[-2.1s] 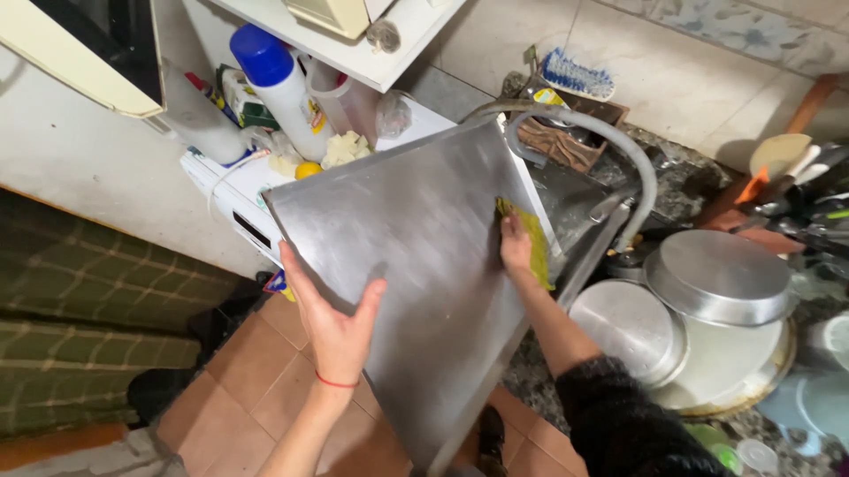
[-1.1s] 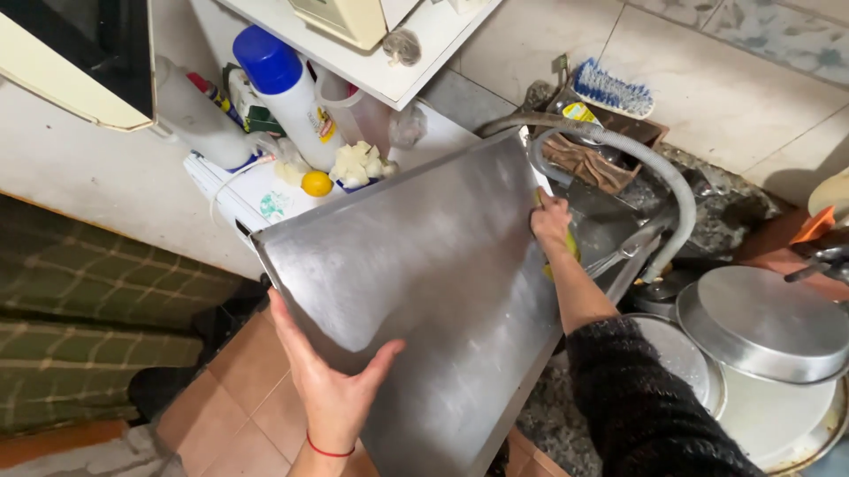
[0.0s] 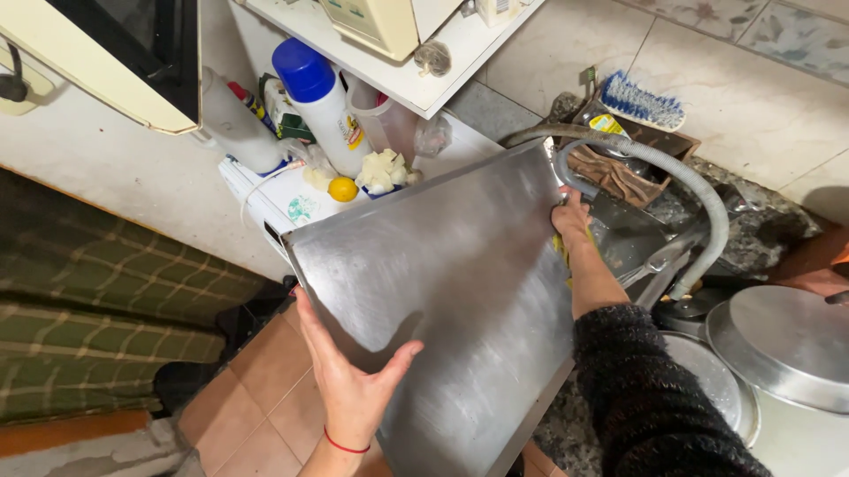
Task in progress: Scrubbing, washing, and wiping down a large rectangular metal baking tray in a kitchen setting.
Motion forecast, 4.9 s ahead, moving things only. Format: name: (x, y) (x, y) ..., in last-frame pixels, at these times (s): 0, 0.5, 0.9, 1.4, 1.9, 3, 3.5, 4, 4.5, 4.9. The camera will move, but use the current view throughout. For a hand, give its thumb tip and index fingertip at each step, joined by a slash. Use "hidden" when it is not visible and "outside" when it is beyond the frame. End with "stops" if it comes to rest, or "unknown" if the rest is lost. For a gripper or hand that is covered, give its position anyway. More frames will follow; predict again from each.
large rectangular metal baking tray: (444, 307) (450, 314) (438, 314) (414, 310) (427, 319) (436, 322) (457, 329) (459, 345) (454, 333) (452, 327)
yellow-green cleaning cloth: (560, 246) (554, 228) (523, 200) (532, 211) (562, 264) (463, 203) (382, 239) (419, 330) (458, 376) (532, 311)
left hand: (417, 344)/(297, 293) (391, 339)/(297, 297) (318, 335)/(270, 275) (293, 327)/(243, 274) (304, 327)/(259, 274) (321, 300)/(273, 233) (354, 280)/(307, 211) (361, 281)/(302, 216) (348, 270)/(302, 218) (342, 271)/(294, 224)
right hand: (560, 209)/(564, 193) (518, 186)/(529, 183) (501, 191)/(504, 168) (528, 182)/(523, 157) (559, 233)/(556, 215) (448, 203)/(432, 174) (370, 224)/(329, 198) (426, 398)/(390, 413) (499, 464)/outside (560, 373)/(535, 386)

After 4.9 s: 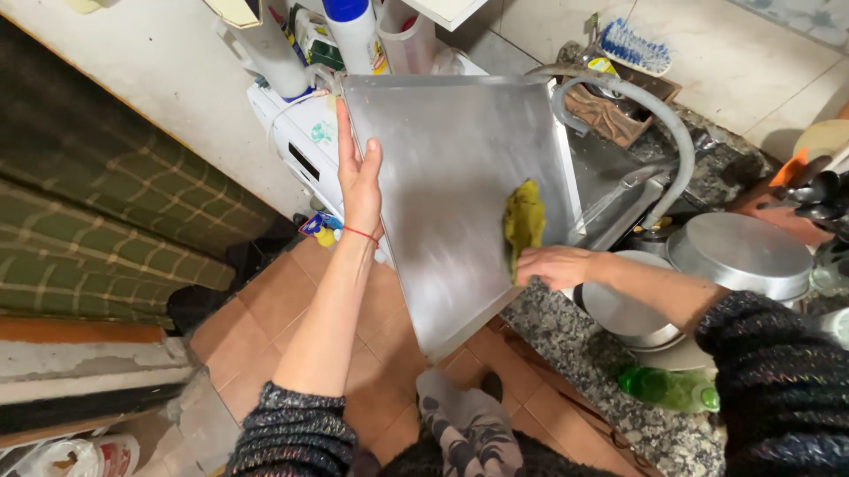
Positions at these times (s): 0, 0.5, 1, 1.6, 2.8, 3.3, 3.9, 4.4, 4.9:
large rectangular metal baking tray: (464, 199) (465, 197) (467, 200) (488, 218) (466, 215) (474, 225) (486, 227) (477, 228) (495, 225)
yellow-green cleaning cloth: (525, 223) (557, 220) (528, 185) (430, 133) (549, 227) (550, 232) (448, 167) (517, 144) (456, 132)
left hand: (379, 140)/(340, 101) (384, 141)/(342, 100) (395, 144)/(354, 103) (377, 146)/(367, 108) (399, 175)/(355, 138) (395, 179)/(354, 142) (388, 186)/(358, 150) (395, 190)/(357, 158) (420, 181)/(381, 139)
right hand: (545, 276)/(523, 286) (549, 208)/(554, 217) (518, 154)/(530, 158) (409, 152)/(401, 130) (564, 265)/(559, 265) (538, 253)/(538, 253) (418, 218)/(400, 192) (483, 134)/(490, 108) (418, 175)/(398, 147)

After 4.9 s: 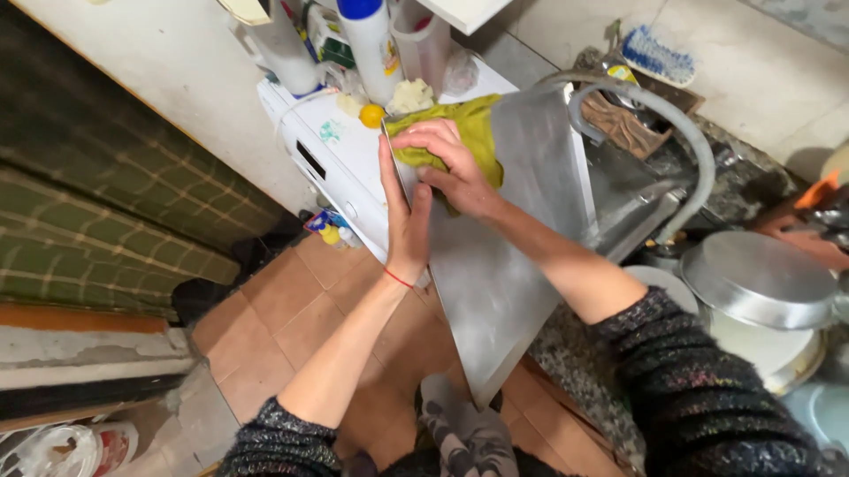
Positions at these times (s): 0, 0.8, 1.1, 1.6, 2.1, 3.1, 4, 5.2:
large rectangular metal baking tray: (501, 232) (516, 245) (532, 218) (528, 199) (534, 226) (521, 264) stops
yellow-green cleaning cloth: (462, 136) (536, 193) (551, 151) (570, 170) (581, 248) (629, 239) (617, 237) (620, 198)
left hand: (423, 187)/(384, 143) (454, 175)/(454, 148) (477, 172)/(467, 145) (505, 81)/(545, 109) (551, 119)/(587, 110) (648, 217)/(613, 242) (624, 228)/(624, 239) (600, 202)/(602, 195)
right hand: (421, 181)/(402, 151) (512, 194)/(517, 159) (538, 128)/(546, 105) (567, 129)/(576, 123) (590, 228)/(592, 229) (646, 243)/(645, 235) (651, 247)/(649, 243) (620, 200)/(633, 202)

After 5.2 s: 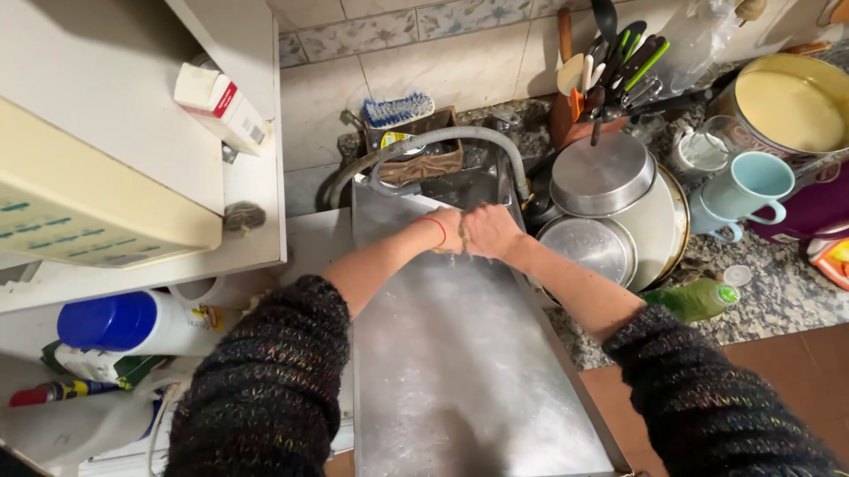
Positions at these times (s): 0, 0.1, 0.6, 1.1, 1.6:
left hand: (456, 249)/(451, 242) (455, 238)/(454, 230) (465, 242)/(457, 247) (460, 242)/(454, 239) (461, 220)/(464, 204)
right hand: (467, 236)/(475, 228) (468, 236)/(478, 232) (463, 252)/(452, 207) (463, 228)/(471, 215) (469, 244)/(472, 249)

